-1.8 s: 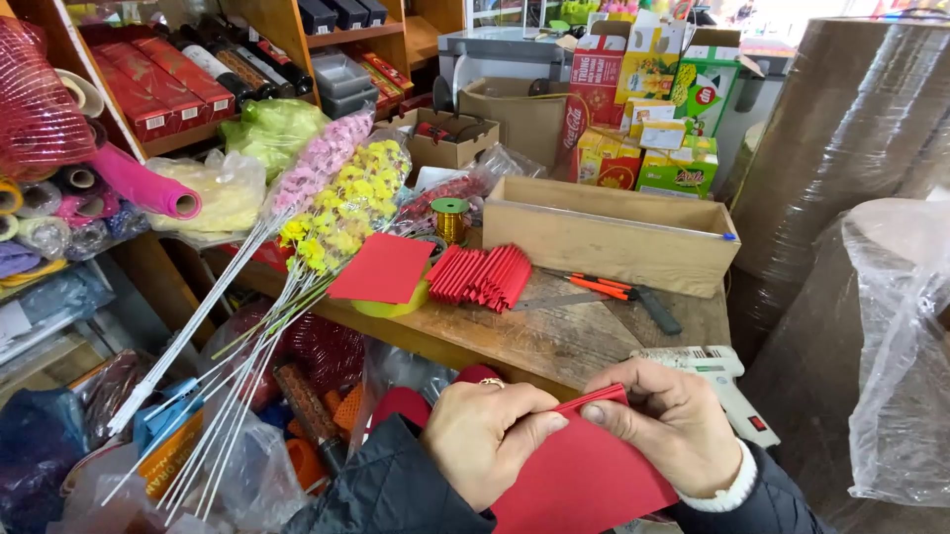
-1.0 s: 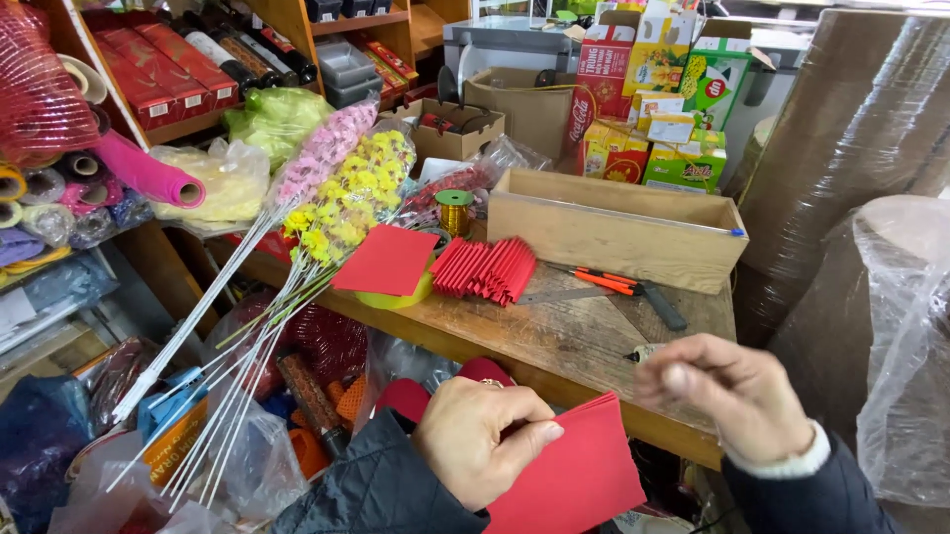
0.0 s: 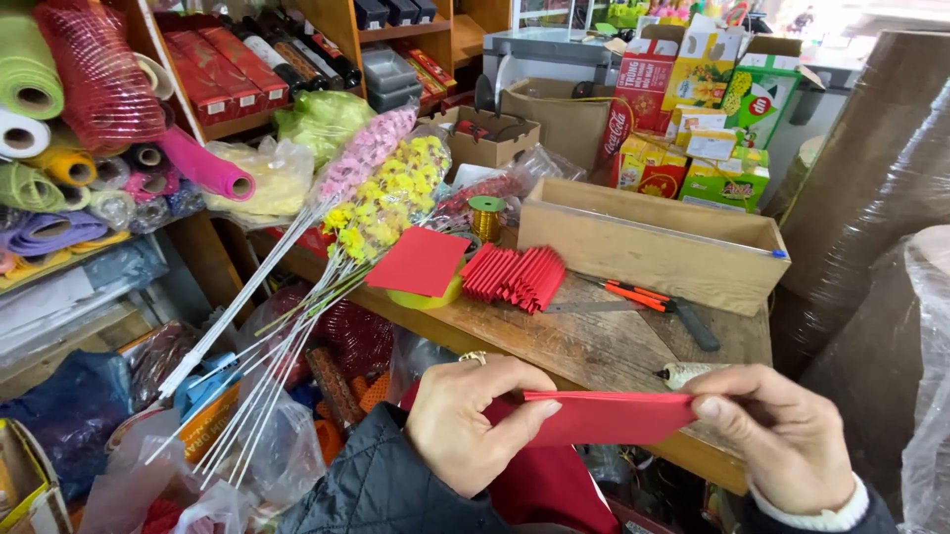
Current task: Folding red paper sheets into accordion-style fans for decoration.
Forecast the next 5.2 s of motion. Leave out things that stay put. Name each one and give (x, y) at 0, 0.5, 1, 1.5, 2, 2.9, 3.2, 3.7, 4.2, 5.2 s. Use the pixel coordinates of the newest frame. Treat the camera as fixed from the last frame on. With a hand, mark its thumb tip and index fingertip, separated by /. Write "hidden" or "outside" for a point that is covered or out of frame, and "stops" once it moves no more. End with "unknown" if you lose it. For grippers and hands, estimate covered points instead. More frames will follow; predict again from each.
red paper sheet, partly pleated: (601, 417) (574, 438) (572, 450) (571, 461) (563, 472) (569, 436) (577, 436) (558, 318) (573, 366) (580, 483)
left hand: (550, 402)/(550, 396) (576, 400)/(565, 374) (571, 381)/(568, 376) (588, 384)/(574, 387) (576, 379)/(568, 382) (488, 384)/(481, 377) (582, 473)/(566, 373) (542, 363)/(525, 346) (550, 420)/(545, 407) (533, 450)/(546, 439)
right hand: (703, 405)/(696, 392) (596, 412)/(577, 394) (597, 406)/(584, 388) (587, 411)/(575, 395) (592, 451)/(593, 446) (634, 441)/(645, 386) (624, 433)/(629, 420) (609, 430)/(601, 386) (621, 420)/(615, 420) (641, 435)/(636, 394)

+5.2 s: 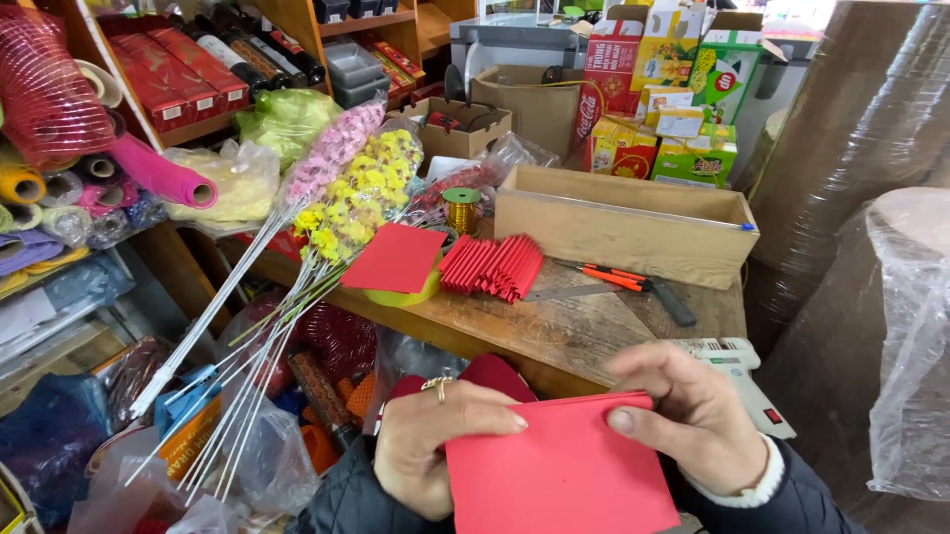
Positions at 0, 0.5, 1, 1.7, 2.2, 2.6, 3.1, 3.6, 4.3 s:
red paper sheet, partly pleated: (557, 467) (545, 456) (582, 413) (574, 414) (577, 405) (565, 405) (537, 444) (537, 449) (536, 456)
left hand: (507, 439)/(520, 428) (429, 415)/(452, 347) (578, 424)/(552, 423) (568, 423)/(540, 428) (528, 410)/(525, 394) (527, 404)/(535, 395) (543, 383)/(530, 372) (542, 376)/(519, 356) (544, 392)/(548, 383)
right hand: (616, 415)/(610, 375) (611, 421)/(607, 404) (600, 424)/(591, 406) (656, 435)/(637, 358) (646, 408)/(635, 395) (599, 433)/(591, 373) (559, 412)/(548, 388) (558, 415)/(553, 391) (568, 391)/(555, 379)

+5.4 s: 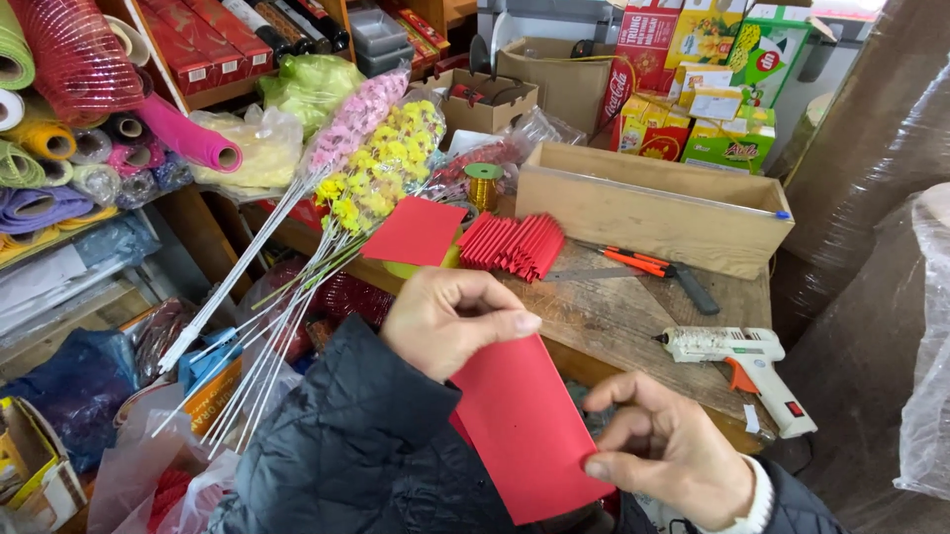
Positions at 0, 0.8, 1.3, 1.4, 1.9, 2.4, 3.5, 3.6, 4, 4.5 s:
red paper sheet, partly pleated: (522, 423) (580, 420) (593, 418) (598, 413) (600, 384) (525, 287) (575, 391) (575, 410) (575, 442) (569, 446)
left hand: (537, 322)/(531, 321) (555, 417)/(552, 418) (550, 411)/(540, 416) (532, 412)/(533, 411) (566, 437)/(551, 331) (526, 324)/(516, 288) (520, 375)/(528, 370) (504, 395)/(519, 376) (521, 413)/(538, 410) (481, 418)/(501, 424)
right hand: (591, 467)/(590, 410) (602, 419)/(603, 423) (675, 390)/(696, 375) (688, 389)/(715, 369) (735, 374)/(765, 352) (590, 390)/(587, 345) (665, 361)/(641, 367) (669, 372)/(650, 373) (654, 411)/(644, 380) (645, 412)/(638, 392)

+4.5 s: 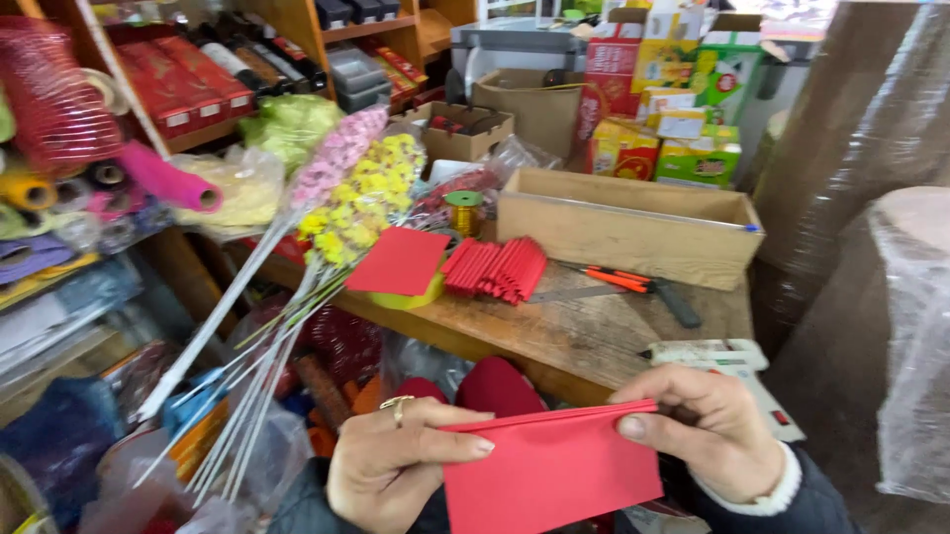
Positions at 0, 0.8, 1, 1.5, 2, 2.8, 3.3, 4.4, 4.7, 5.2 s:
red paper sheet, partly pleated: (552, 467) (553, 448) (550, 448) (553, 451) (553, 469) (525, 477) (542, 444) (572, 473) (518, 355) (547, 384)
left hand: (462, 445)/(482, 450) (494, 417)/(491, 394) (492, 414)/(493, 400) (491, 419)/(495, 396) (507, 420)/(510, 414) (467, 417)/(475, 414) (494, 441)/(489, 398) (522, 472)/(499, 369) (506, 370)/(505, 353) (504, 422)/(506, 398)
right hand: (625, 427)/(618, 409) (631, 423)/(623, 397) (630, 425)/(622, 402) (632, 421)/(622, 402) (564, 457)/(562, 390) (629, 452)/(613, 453) (602, 432)/(602, 419) (620, 446)/(617, 437) (658, 356)/(667, 286) (604, 415)/(599, 415)

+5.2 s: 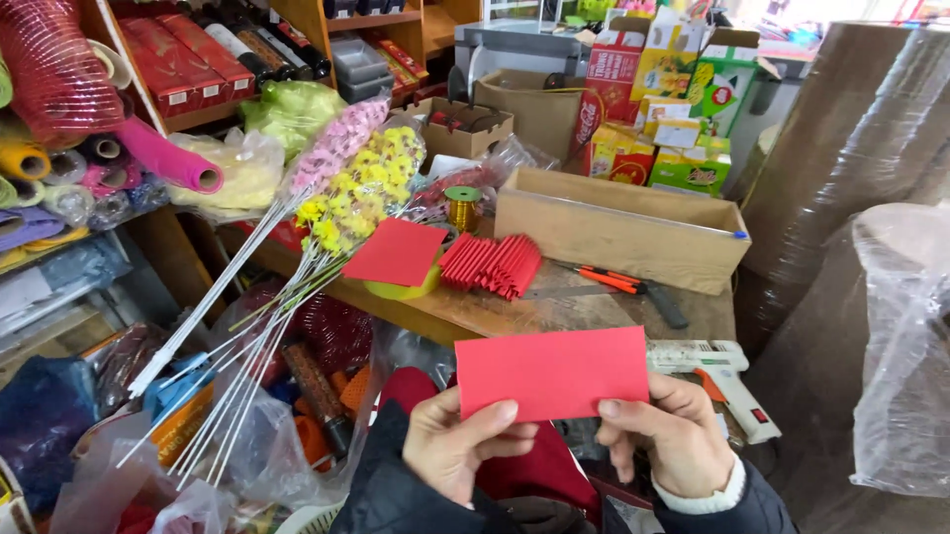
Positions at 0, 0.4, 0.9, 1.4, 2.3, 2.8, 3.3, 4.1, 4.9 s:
red paper sheet, partly pleated: (552, 374) (563, 396) (582, 432) (592, 513) (597, 494) (631, 498) (627, 498) (625, 490) (624, 500)
left hand: (511, 407)/(512, 386) (545, 440)/(546, 423) (539, 427)/(541, 417) (536, 514)/(561, 500) (620, 464)/(584, 481) (621, 447)/(598, 495) (617, 448)/(612, 476) (616, 441)/(610, 468) (611, 431)/(582, 476)
right hand: (606, 405)/(600, 405) (620, 427)/(616, 430) (655, 429)/(638, 426) (663, 481)/(660, 466) (656, 452)/(649, 401) (650, 432)/(645, 415) (645, 438)/(635, 412) (642, 416)/(630, 394) (631, 418)/(617, 393)

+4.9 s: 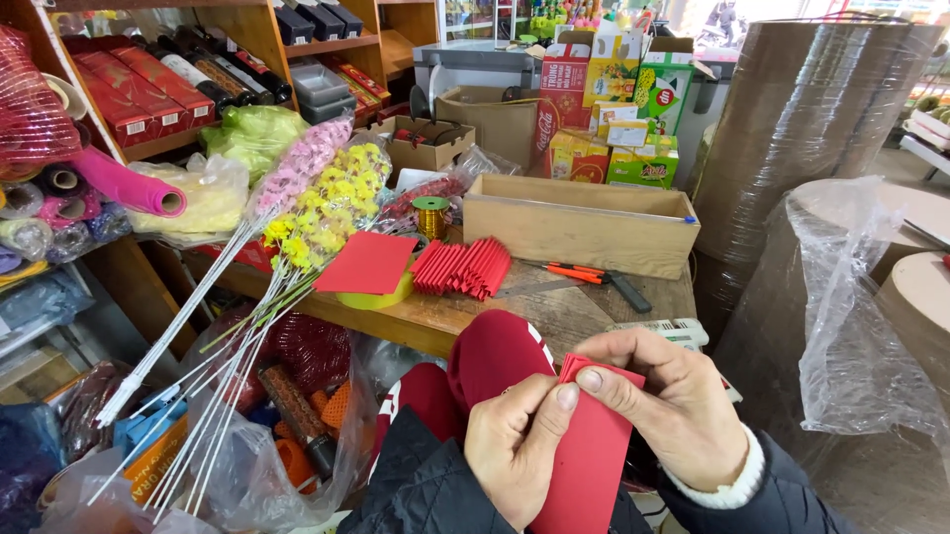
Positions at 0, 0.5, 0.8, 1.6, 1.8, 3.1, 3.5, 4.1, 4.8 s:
red paper sheet, partly pleated: (588, 452) (590, 455) (595, 443) (577, 399) (551, 400) (540, 438) (517, 426) (590, 399) (622, 410)
left hand: (570, 390)/(548, 436) (578, 401)/(560, 438) (586, 417)/(586, 420) (527, 408)/(530, 395) (538, 414)/(537, 409) (517, 367)/(506, 375) (469, 349)/(468, 359) unknown
right hand: (588, 377)/(576, 358) (595, 373)/(575, 383) (625, 344)/(614, 362) (628, 377)/(629, 324) (547, 412)/(537, 391) (564, 453)/(579, 452) (600, 465)/(616, 464) (651, 346)/(651, 351) (682, 340)/(681, 332)

